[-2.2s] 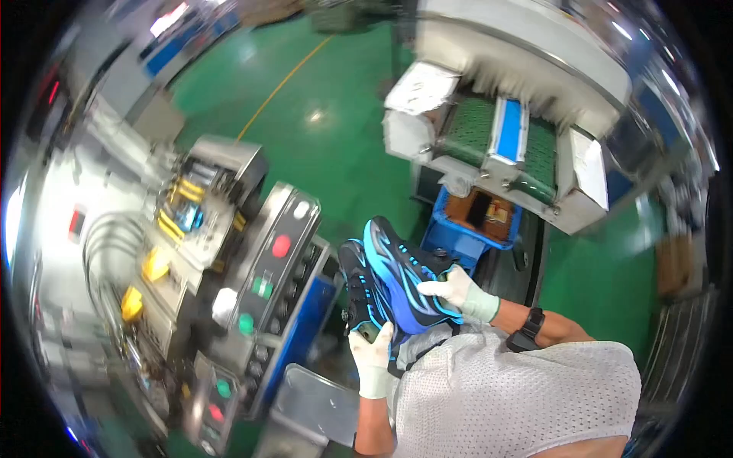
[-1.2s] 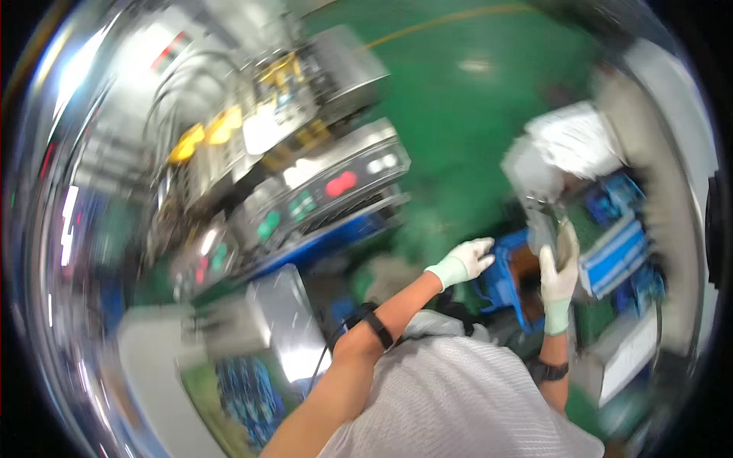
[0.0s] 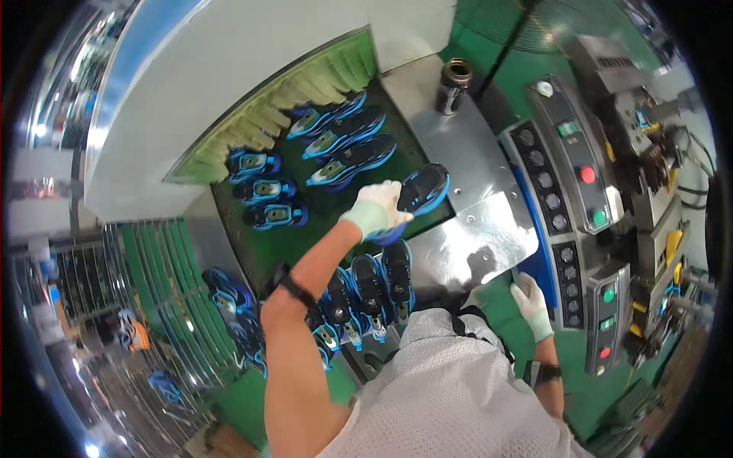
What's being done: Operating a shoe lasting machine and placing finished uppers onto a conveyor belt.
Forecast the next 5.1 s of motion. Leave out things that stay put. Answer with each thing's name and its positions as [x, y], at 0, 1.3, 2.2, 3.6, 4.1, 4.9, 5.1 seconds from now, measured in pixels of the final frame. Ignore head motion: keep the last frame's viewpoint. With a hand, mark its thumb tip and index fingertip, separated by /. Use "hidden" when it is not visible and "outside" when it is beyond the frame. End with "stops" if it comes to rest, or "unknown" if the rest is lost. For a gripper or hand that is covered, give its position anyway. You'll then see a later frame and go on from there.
black and blue sneaker: hidden [647, 129] [616, 124] [431, 242] [430, 270] stops
black and blue sneaker: [410, 200] [645, 268] [637, 290] [618, 123] [632, 114] stops
black and blue sneaker: [273, 215] [273, 215] [273, 215] [273, 215] [273, 215] [399, 226] [550, 244]
left hand: [409, 217]/[394, 192] [622, 130]/[617, 107] [613, 118]/[609, 97] [446, 257]/[419, 252] [305, 237]/[280, 240] [423, 242]/[421, 236] [549, 282]/[554, 274]
right hand: [513, 288]/[521, 274] [620, 307]/[621, 279] [615, 330]/[614, 311] [618, 111]/[618, 115] [556, 227]/[578, 201] [421, 275]/[438, 241] [522, 285]/[544, 269]

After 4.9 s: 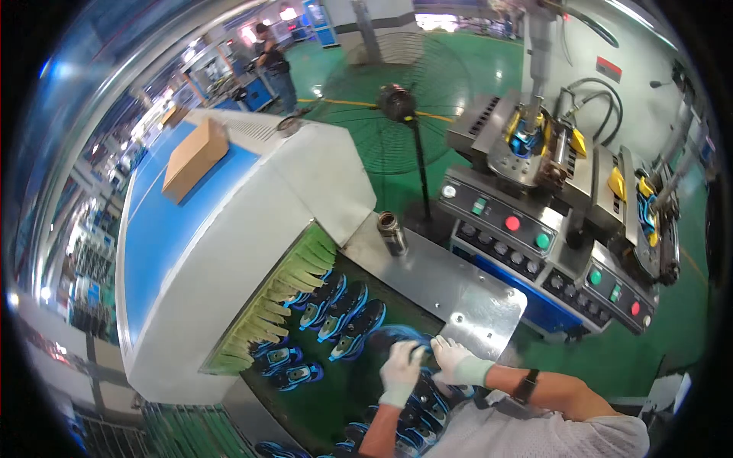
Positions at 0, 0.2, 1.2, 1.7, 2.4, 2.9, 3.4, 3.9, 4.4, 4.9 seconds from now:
black and blue sneaker: [449, 384] [449, 384] [449, 384] [449, 384] [449, 384] [440, 361] [444, 342] [608, 363] hidden hidden
black and blue sneaker: [646, 213] [646, 213] [624, 218] [592, 278] [461, 333] [476, 333] [490, 321] [623, 389] hidden hidden
black and blue sneaker: [395, 347] [507, 289] [660, 327] [639, 225] [624, 211] [647, 210] stops
left hand: [420, 350]/[417, 346] [529, 313]/[529, 305] [626, 214]/[619, 204] [579, 287]/[563, 269] [477, 354]/[451, 350] [469, 374]/[441, 374] [458, 361]/[452, 363] [583, 380]/[573, 377] unknown
right hand: [435, 374]/[436, 344] [513, 331]/[523, 308] [656, 349]/[648, 345] [638, 219]/[634, 226] [615, 220]/[625, 207] [520, 336]/[520, 304] [498, 328]/[499, 322] [610, 398]/[602, 402] unknown

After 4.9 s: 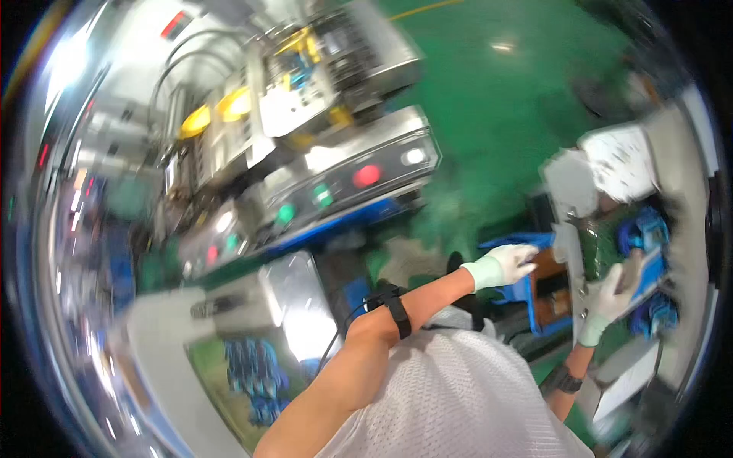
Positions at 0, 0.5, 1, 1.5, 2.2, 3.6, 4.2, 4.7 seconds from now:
black and blue sneaker: [170, 182] [170, 182] [170, 182] [170, 182] [170, 182] [186, 193] [257, 321] [312, 348]
black and blue sneaker: [270, 369] [270, 369] [269, 355] [233, 353] [224, 202] [210, 202] [182, 187] [239, 151]
left hand: [530, 268]/[534, 251] [262, 369]/[260, 370] [278, 355]/[271, 356] [213, 370]/[223, 350] [165, 215]/[160, 210] [171, 207]/[179, 208] [260, 346]/[266, 347] [331, 348]/[329, 358]
right hand: [618, 264]/[637, 256] [436, 256]/[440, 240] [409, 252]/[414, 240] [250, 332]/[263, 340] [249, 208]/[245, 205] [239, 220]/[242, 211] [188, 171]/[190, 173] [223, 141]/[233, 136]

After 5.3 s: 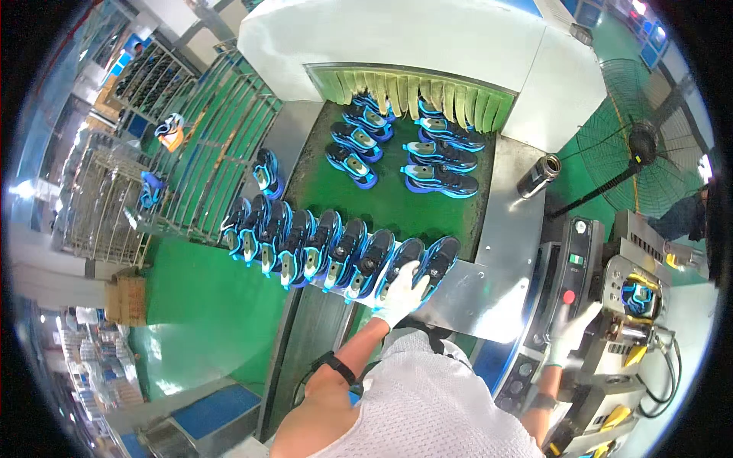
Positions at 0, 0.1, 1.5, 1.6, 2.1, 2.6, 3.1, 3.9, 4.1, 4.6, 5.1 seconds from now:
black and blue sneaker: [433, 270] [433, 270] [433, 270] [433, 270] [433, 270] [433, 270] [433, 270] [433, 270] [433, 270] [438, 264] [470, 361]
black and blue sneaker: outside outside outside outside outside [572, 442] [535, 401] [467, 296] [467, 304] [474, 281] [463, 397]
black and blue sneaker: [350, 165] [350, 165] [500, 301] [528, 329] outside outside [557, 457] outside stops
left hand: [430, 279]/[420, 261] [418, 251]/[408, 234] [526, 310]/[523, 311] [534, 366]/[531, 363] [568, 457]/[579, 447] [579, 429]/[580, 426] [531, 376]/[543, 363] [450, 322]/[444, 297] [439, 314]/[442, 293] [424, 290]/[428, 264] [454, 367]/[454, 358]
right hand: [571, 314]/[598, 309] [544, 343]/[571, 331] [486, 332]/[511, 331] [503, 357]/[521, 358] outside outside outside [550, 414]/[572, 423] [502, 392]/[533, 386] [455, 285]/[470, 290] [457, 398]/[454, 401]

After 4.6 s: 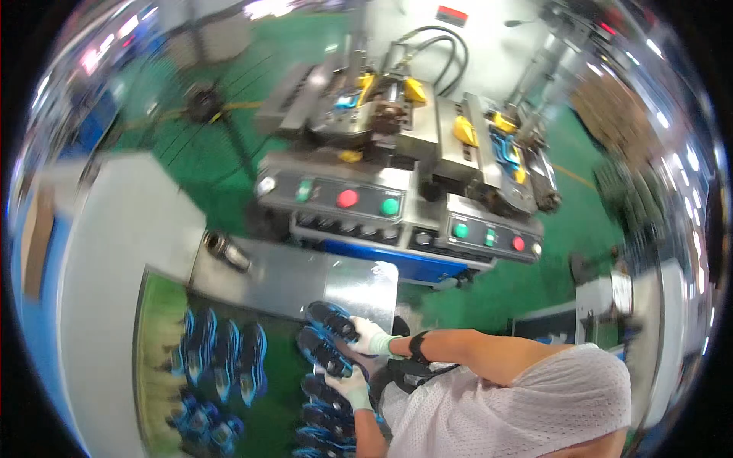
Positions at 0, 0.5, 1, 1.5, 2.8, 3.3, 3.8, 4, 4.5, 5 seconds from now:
black and blue sneaker: [325, 354] [424, 313] [596, 329] [616, 335] hidden hidden hidden hidden hidden hidden
black and blue sneaker: [338, 324] [462, 311] [611, 383] [609, 389] hidden hidden hidden hidden hidden hidden
black and blue sneaker: [252, 362] hidden hidden hidden [259, 348] [326, 311] [450, 200] [477, 180] [487, 195] [450, 159]
left hand: [355, 366]/[327, 365] [431, 331]/[422, 333] [586, 335]/[593, 320] [615, 335]/[620, 321] [273, 354]/[255, 348] [331, 340]/[311, 310] [375, 187]/[359, 174] [371, 131]/[354, 115] [346, 128]/[330, 124] [296, 98]/[291, 101]
right hand: [345, 342]/[348, 323] [464, 318]/[466, 310] [603, 385]/[601, 388] [611, 382]/[609, 397] [479, 315]/[480, 310] [386, 303]/[372, 316] [480, 223]/[454, 217] [506, 205]/[476, 186] [511, 219]/[491, 205] [473, 175]/[463, 170]

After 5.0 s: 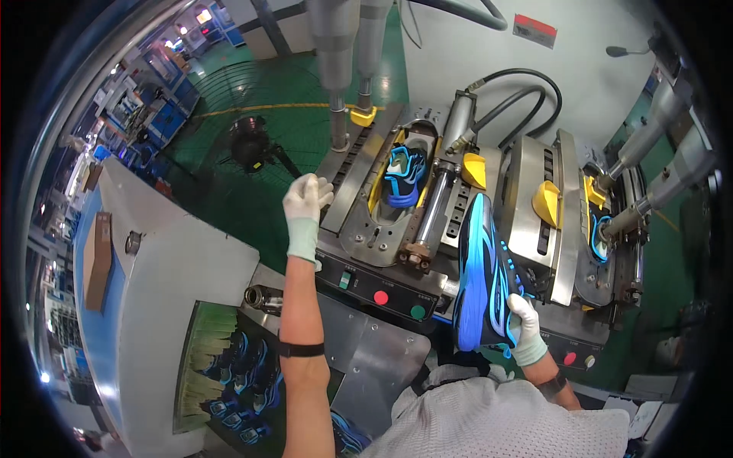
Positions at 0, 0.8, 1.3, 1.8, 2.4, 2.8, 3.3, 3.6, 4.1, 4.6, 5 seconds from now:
black and blue sneaker: [403, 174] [386, 165] [325, 351] [355, 419] [358, 416] [358, 416] [358, 416] [358, 416] [358, 416] hidden hidden
black and blue sneaker: [600, 237] [600, 237] [600, 237] [600, 237] [600, 237] [600, 237] [600, 237] [600, 237] [600, 237] [600, 237] [566, 235]
black and blue sneaker: [487, 277] [524, 295] [395, 186] [422, 162] [390, 173] stops
black and blue sneaker: [252, 433] [252, 433] [252, 433] [252, 433] [252, 433] [252, 433] [261, 437] [287, 437] [398, 418] [573, 388] [586, 392]
left hand: [313, 178]/[313, 175] [387, 169]/[376, 160] [325, 378]/[305, 369] [382, 431]/[366, 437] [358, 456]/[348, 453] [271, 440]/[255, 450] [254, 436]/[252, 435] [263, 435]/[268, 430] [411, 417]/[412, 409] [588, 273]/[575, 246] [559, 232]/[550, 213]
right hand: [510, 299]/[505, 284] [542, 329]/[542, 305] [404, 173]/[402, 169] [416, 156]/[413, 153] [416, 299]/[403, 269] [421, 331]/[409, 305] [436, 399]/[439, 376] [324, 456]/[311, 430] [412, 447]/[425, 411] [571, 406]/[574, 385] [581, 410]/[582, 393]

